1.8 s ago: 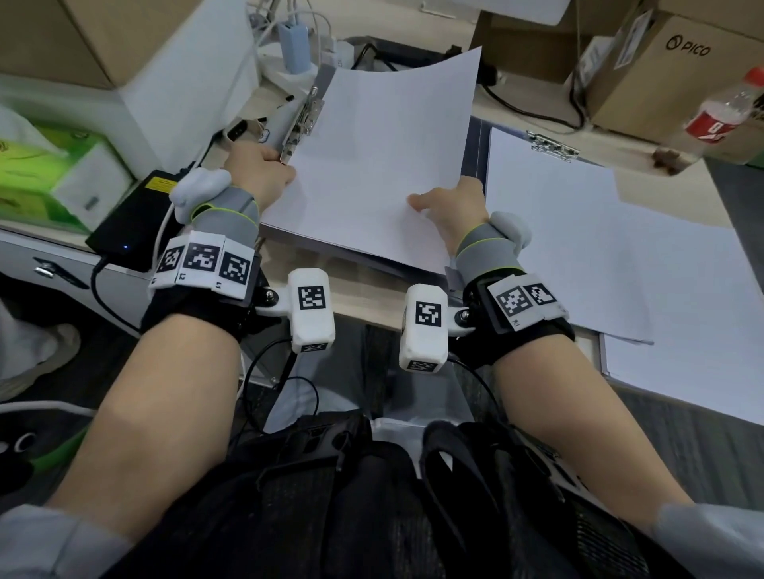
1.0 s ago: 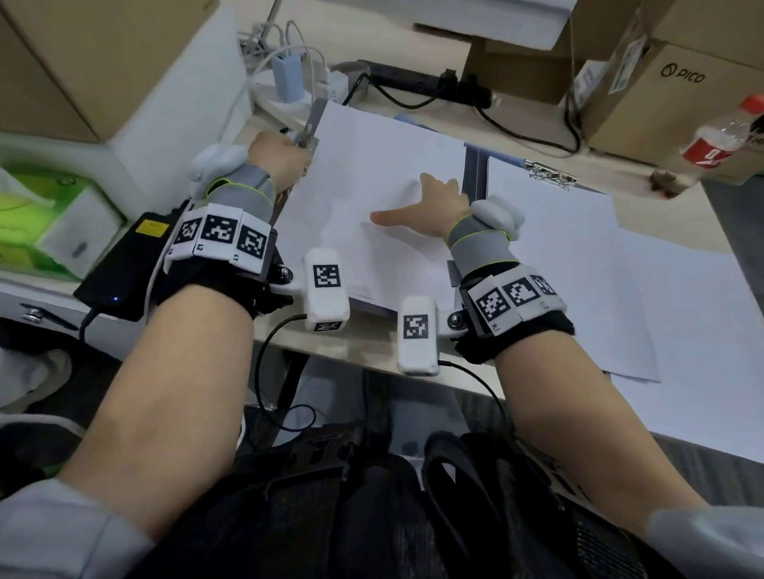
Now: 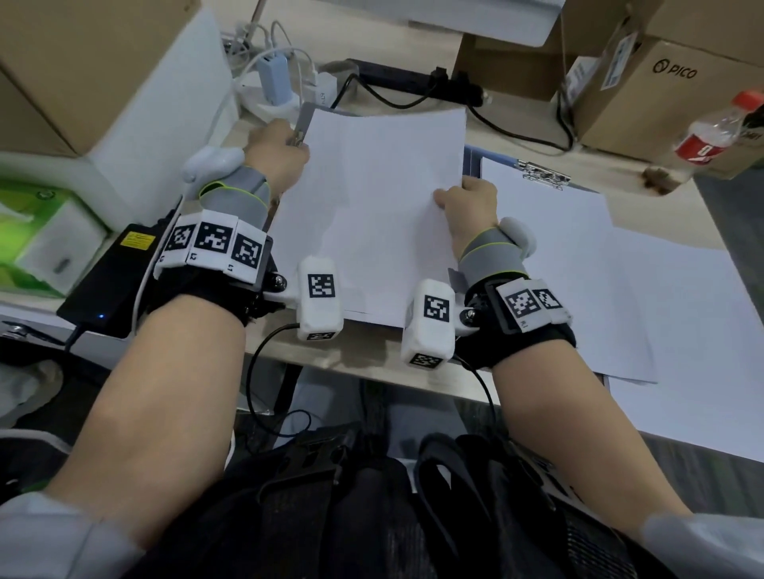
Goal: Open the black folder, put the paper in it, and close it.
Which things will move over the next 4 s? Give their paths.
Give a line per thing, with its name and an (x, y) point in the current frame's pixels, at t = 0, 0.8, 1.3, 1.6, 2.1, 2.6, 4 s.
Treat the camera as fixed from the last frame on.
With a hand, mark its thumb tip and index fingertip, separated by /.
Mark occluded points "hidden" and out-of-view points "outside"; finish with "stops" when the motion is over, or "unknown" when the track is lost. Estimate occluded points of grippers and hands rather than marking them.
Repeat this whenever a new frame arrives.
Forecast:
white paper sheets: (376, 209) (455, 62) (380, 206) (372, 202) (366, 206) (366, 212) (354, 211)
dark gray clip folder: (473, 170) (413, 274) (413, 274) (468, 195) (467, 193) (466, 207) (456, 220)
left hand: (310, 144)/(308, 151) (358, 85)/(345, 57) (271, 180)/(267, 188) (282, 203)/(279, 206) (283, 225)/(281, 205) (290, 227)/(289, 192) (282, 187)/(292, 191)
right hand: (438, 203)/(453, 195) (468, 136)/(491, 116) (438, 196)/(443, 201) (405, 219)/(428, 217) (395, 217)/(423, 214) (370, 229)/(400, 187) (343, 243)/(383, 183)

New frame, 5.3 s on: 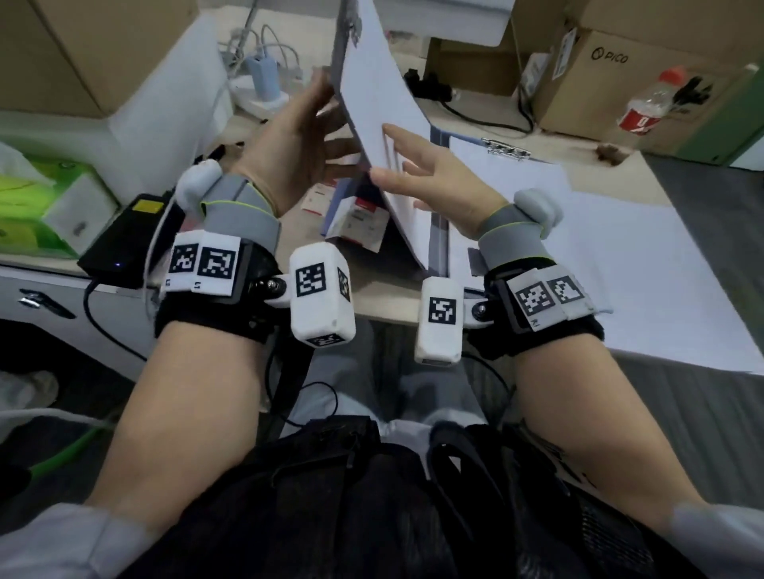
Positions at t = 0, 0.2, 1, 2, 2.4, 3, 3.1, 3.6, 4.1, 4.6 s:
dark gray clip folder: (437, 221) (436, 182) (535, 213) (490, 186) (479, 192) (497, 144) (497, 131) (444, 169) (435, 201) (422, 138)
translucent dark gray clip folder: hidden hidden (403, 148) (403, 148) (388, 156) (411, 89) (407, 65) (333, 41) (403, 68) (483, 153)
left hand: (324, 82)/(370, 96) (424, 82)/(463, 80) (477, 213)/(439, 197) (398, 153)/(393, 184) (373, 215)/(356, 213) (397, 129)/(407, 141) (386, 111)/(398, 113) (307, 13)/outside (342, 47)/(336, 29) (424, 147)/(432, 150)
right hand: (369, 173)/(388, 127) (426, 150)/(450, 101) (618, 265)/(640, 244) (539, 215)/(552, 215) (517, 219)/(526, 230) (542, 186)/(552, 190) (542, 179)/(550, 184) (498, 196)/(506, 189) (488, 211)/(507, 224) (560, 202)/(570, 205)

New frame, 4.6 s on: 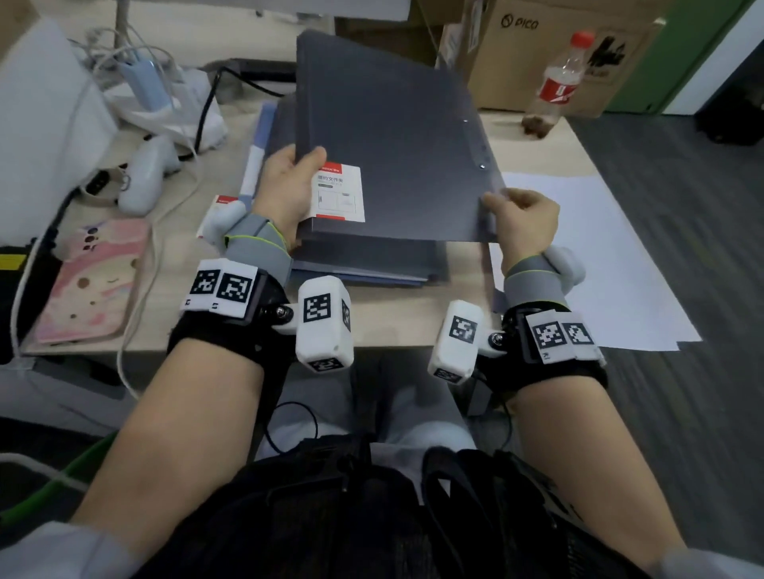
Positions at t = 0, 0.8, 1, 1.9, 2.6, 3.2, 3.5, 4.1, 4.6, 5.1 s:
translucent dark gray clip folder: (392, 149) (443, 170) (429, 146) (332, 175) (337, 202) (339, 197) (344, 193) (348, 195) stops
left hand: (322, 152)/(331, 155) (373, 199)/(368, 199) (369, 176)/(377, 180) (134, 151)/(171, 154) (154, 198)/(150, 198) (143, 172)/(148, 207) (134, 155)/(150, 166) (167, 152)/(178, 167) (289, 146)/(288, 150) (387, 134)/(381, 135)
right hand: (479, 193)/(492, 193) (580, 122)/(543, 123) (569, 49)/(502, 48) (237, 187)/(310, 163) (276, 199)/(307, 163) (273, 211)/(307, 167) (273, 210)/(308, 166) (273, 210)/(308, 166) (324, 184)/(345, 167) (399, 191)/(420, 154)

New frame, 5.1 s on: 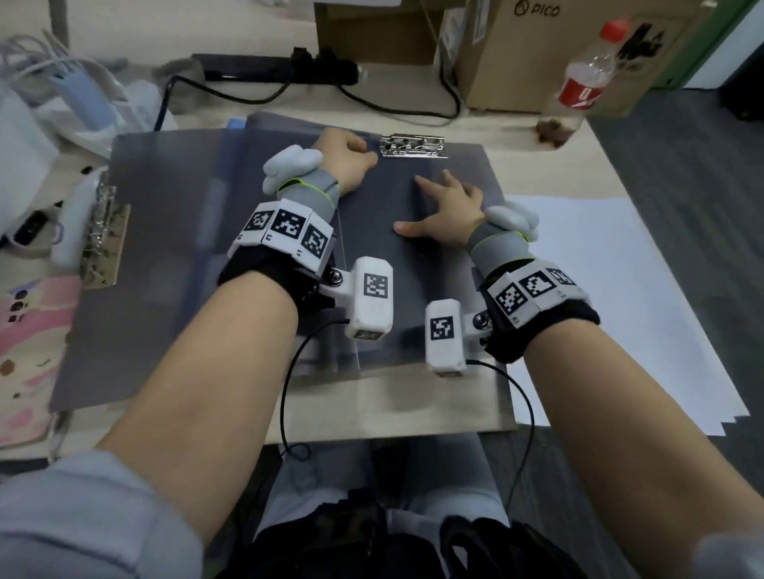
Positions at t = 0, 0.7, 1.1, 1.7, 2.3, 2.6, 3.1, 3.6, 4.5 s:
white paper sheets: (615, 298) (615, 298) (615, 298) (615, 298) (615, 298) (615, 298) (588, 301) (601, 295) (598, 308)
left hand: (377, 156)/(371, 154) (379, 142)/(379, 143) (423, 107)/(414, 108) (461, 111)/(452, 121) (477, 201)/(472, 189) (544, 268)/(550, 259) (571, 330)/(574, 327) (645, 294)/(609, 314) (654, 300)/(653, 309)
right hand: (393, 226)/(418, 176) (394, 226)/(414, 180) (401, 229)/(413, 177) (407, 225)/(417, 175) (489, 246)/(501, 222) (598, 301)/(608, 274) (642, 347)/(687, 337) (679, 360)/(663, 343) (684, 331)/(666, 318)

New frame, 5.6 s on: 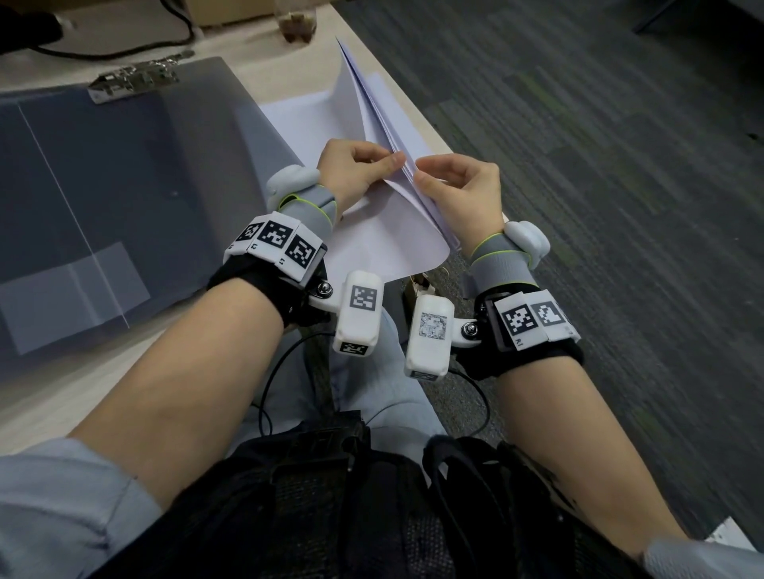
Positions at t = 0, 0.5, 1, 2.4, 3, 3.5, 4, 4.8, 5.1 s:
white paper sheets: (382, 185) (379, 182) (408, 149) outside (168, 53) (202, 190) (186, 177) (200, 179) (204, 187)
left hand: (403, 150)/(398, 161) (392, 150)/(393, 153) (459, 63)/(479, 44) (69, 23)/(86, 29) (31, 76)/(23, 31) (85, 185)/(107, 172) (83, 176)/(98, 171) (102, 158)/(92, 102) (113, 139)/(98, 96)
right hand: (416, 173)/(417, 167) (383, 148)/(413, 135) (461, 141)/(469, 129) (238, 61)/(258, 62) (218, 93)/(236, 79) (265, 153)/(269, 129) (244, 128)/(252, 108) (242, 118)/(256, 110) (230, 108)/(248, 99)

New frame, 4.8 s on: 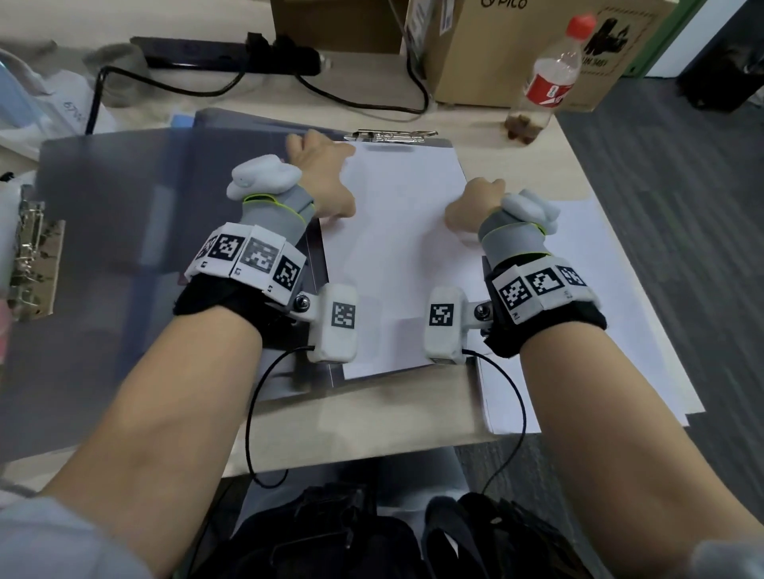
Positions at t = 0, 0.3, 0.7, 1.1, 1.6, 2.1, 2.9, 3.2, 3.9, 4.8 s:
white paper sheets: (400, 245) (397, 247) (395, 250) (396, 249) (396, 250) (384, 253) (387, 263) (387, 261) (412, 258) (412, 258)
left hand: (340, 206)/(347, 154) (351, 191)/(351, 148) (350, 192)/(349, 145) (351, 188)/(349, 139) (351, 189)/(352, 148) (357, 190)/(354, 152) (345, 191)/(355, 159) (347, 190)/(357, 152) (410, 240)/(399, 232) (579, 333)/(580, 314)
right hand: (463, 207)/(471, 199) (454, 193)/(467, 185) (443, 193)/(455, 187) (462, 193)/(454, 187) (456, 172)/(459, 161) (380, 104)/(369, 118) (332, 137)/(347, 124) (351, 124)/(369, 115) (447, 207)/(441, 199) (599, 345)/(636, 327)

